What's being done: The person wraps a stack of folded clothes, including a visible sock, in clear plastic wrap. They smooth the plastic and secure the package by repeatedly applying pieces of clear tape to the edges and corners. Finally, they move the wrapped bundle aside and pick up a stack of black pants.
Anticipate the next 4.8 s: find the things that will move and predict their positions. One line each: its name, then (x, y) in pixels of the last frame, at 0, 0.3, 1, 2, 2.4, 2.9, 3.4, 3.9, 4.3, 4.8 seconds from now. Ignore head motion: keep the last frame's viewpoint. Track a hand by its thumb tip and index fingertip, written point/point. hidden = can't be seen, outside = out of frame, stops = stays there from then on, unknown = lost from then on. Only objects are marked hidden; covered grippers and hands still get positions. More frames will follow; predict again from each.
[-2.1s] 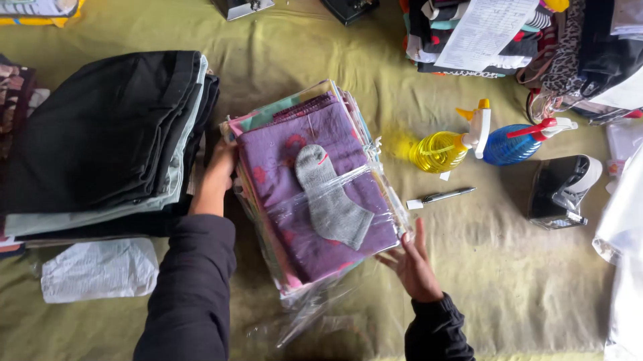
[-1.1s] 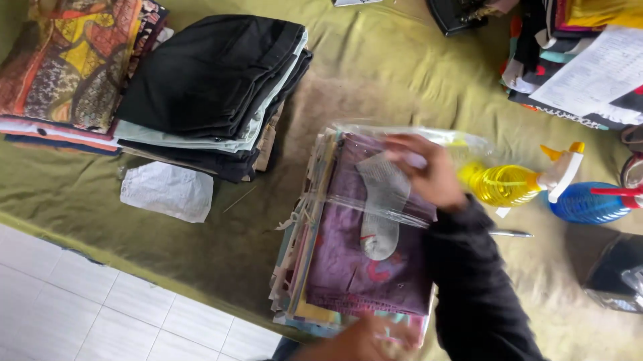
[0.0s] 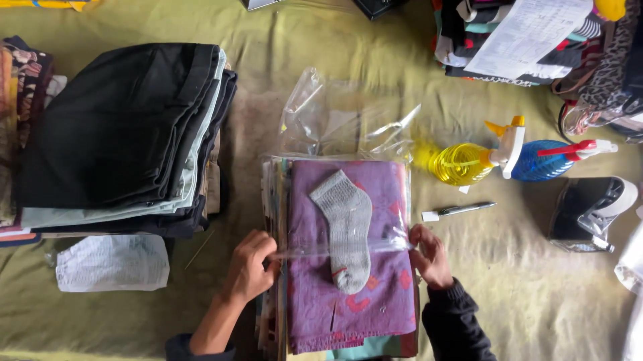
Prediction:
stack of folded clothes with grey sock: (344, 256) (344, 256) (344, 256) (344, 256) (341, 259) (343, 261) (343, 261) (342, 267) (337, 269) (344, 259)
clear plastic bag: (344, 180) (343, 184) (342, 196) (343, 215) (342, 219) (340, 234) (342, 239) (341, 241) (336, 240) (338, 212)
left hand: (274, 256)/(266, 262) (267, 229)/(258, 243) (258, 256)/(253, 235) (242, 227)/(248, 222) (265, 201)/(265, 195) (272, 243)/(257, 235) (285, 207)/(258, 190) (259, 281)/(261, 259) (258, 282)/(257, 271) (264, 261)/(257, 238)
right hand: (414, 253)/(418, 250) (416, 247)/(421, 255) (407, 270)/(418, 249) (427, 236)/(421, 231) (414, 208)/(409, 190) (411, 261)/(413, 228) (394, 224)/(418, 190) (421, 269)/(412, 249) (416, 277)/(413, 270) (410, 279)/(412, 261)

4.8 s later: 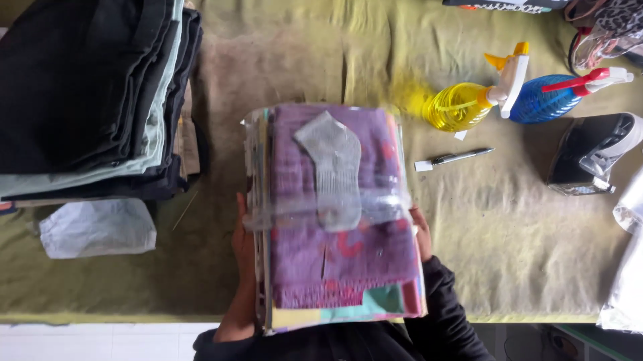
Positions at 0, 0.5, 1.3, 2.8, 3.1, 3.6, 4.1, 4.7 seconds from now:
stack of folded clothes with grey sock: (336, 216) (341, 250) (323, 135) (316, 130) (320, 148) (320, 148) (320, 148) (323, 176)
clear plastic bag: (328, 168) (334, 205) (316, 98) (312, 113) (318, 140) (321, 161) (324, 175) (325, 192)
left hand: (250, 221)/(242, 199) (257, 282)/(249, 259) (247, 162)/(249, 158) (243, 197)/(253, 188) (247, 241)/(253, 236) (259, 276)/(254, 267) (261, 320)/(250, 292) (297, 279)/(248, 230)
right hand: (404, 233)/(406, 215) (415, 289)/(424, 256) (401, 159)/(401, 157) (384, 199)/(384, 188) (411, 219)/(405, 200) (429, 245)/(427, 234) (435, 260)/(434, 248) (381, 223)/(401, 176)

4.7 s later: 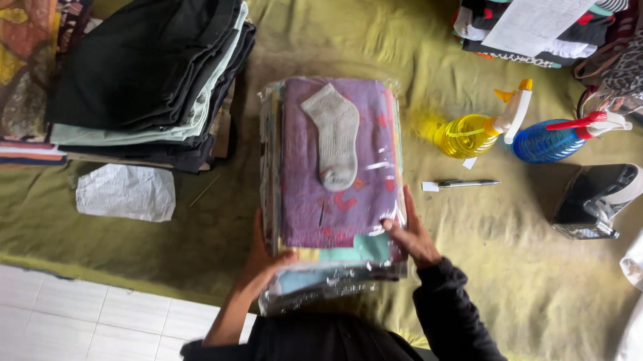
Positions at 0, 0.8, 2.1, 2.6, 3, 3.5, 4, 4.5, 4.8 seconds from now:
stack of folded clothes with grey sock: (334, 180) (342, 233) (339, 127) (339, 127) (341, 119) (341, 114) (336, 116) stops
clear plastic bag: (334, 191) (342, 233) (341, 135) (340, 124) (342, 122) (342, 115) stops
left hand: (295, 256)/(257, 210) (292, 321)/(263, 277) (271, 237)/(254, 210) (272, 233)/(242, 201) (335, 214)/(343, 197) (334, 194)/(339, 199) (340, 193)/(342, 176) (334, 194)/(341, 175) (276, 202)/(284, 197)
right hand: (382, 221)/(407, 185) (386, 316)/(390, 297) (414, 236)/(434, 208) (340, 208)/(335, 208) (346, 208)/(340, 209) (361, 202)/(360, 202) (390, 170)/(387, 168) (343, 192)/(347, 193) (345, 192)/(347, 190)

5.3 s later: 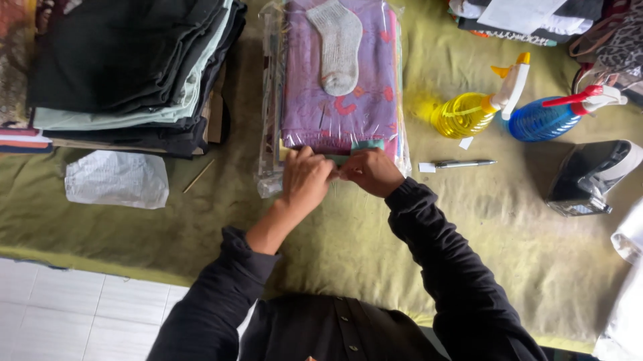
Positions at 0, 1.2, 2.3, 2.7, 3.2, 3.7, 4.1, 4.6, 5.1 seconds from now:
stack of folded clothes with grey sock: (336, 90) (333, 94) (336, 96) (336, 94) (338, 95) (344, 92) (352, 89) (360, 81) (358, 82)
left hand: (337, 180)/(331, 176) (321, 177)/(328, 169) (335, 171)/(330, 172) (331, 173)/(334, 170) (334, 179)/(330, 176) stops
right hand: (348, 177)/(345, 174) (339, 176)/(342, 174) (338, 175)/(337, 175) (337, 174)/(343, 175) (354, 166)/(352, 164) (338, 175)/(342, 177) (345, 177)/(345, 177) (629, 211)/(633, 202) (609, 189)/(606, 199)

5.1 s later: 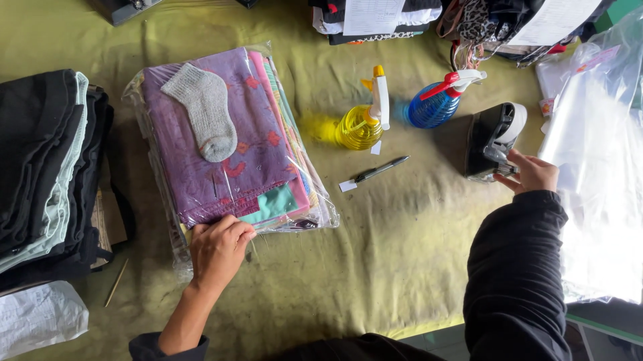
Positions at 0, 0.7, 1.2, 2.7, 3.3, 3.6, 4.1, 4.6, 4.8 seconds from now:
stack of folded clothes with grey sock: (226, 142) (224, 141) (225, 142) (228, 155) (230, 157) (227, 158) (220, 156) stops
clear plastic bag: (226, 146) (224, 145) (225, 146) (230, 159) (231, 160) (228, 161) (222, 160) stops
piece of clear tape: hidden (499, 177) (489, 190) (259, 234) (263, 233) (252, 234) hidden hidden hidden
left hand: (252, 231)/(250, 236) (252, 231)/(249, 236) (252, 231)/(249, 236) (258, 231)/(253, 232) (257, 233)/(252, 234) (255, 232)/(250, 232) (243, 239)/(245, 233) (246, 234)/(238, 229) (242, 233)/(233, 225)
right hand: (506, 149)/(508, 158) (506, 181)/(510, 185) (492, 180)/(496, 188) (259, 234)/(260, 224) (263, 234)/(278, 204) (251, 235)/(250, 230) (243, 223)/(248, 220) (243, 218)/(246, 217) (245, 216)/(247, 215)

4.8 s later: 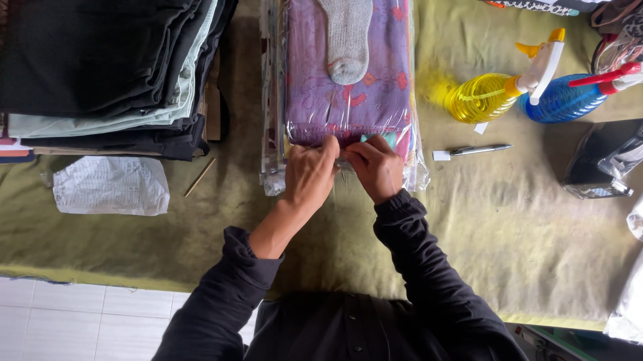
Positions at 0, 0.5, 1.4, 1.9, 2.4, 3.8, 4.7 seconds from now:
stack of folded clothes with grey sock: (344, 80) (342, 79) (346, 77) (347, 81) (348, 80) (347, 75) (352, 64)
clear plastic bag: (344, 85) (343, 85) (346, 83) (347, 87) (349, 84) (347, 80) (350, 69)
left hand: (334, 167)/(334, 156) (284, 182)/(285, 177) (305, 184)/(309, 188) (297, 191)/(294, 191) (319, 175)/(317, 182) (323, 173)/(319, 173) (322, 178)/(319, 173)
right hand: (345, 151)/(348, 151) (347, 151)/(367, 146) (318, 186)/(308, 199) (304, 183)/(310, 193) (313, 196)/(314, 195) (332, 166)/(332, 164) (327, 168)/(331, 168)

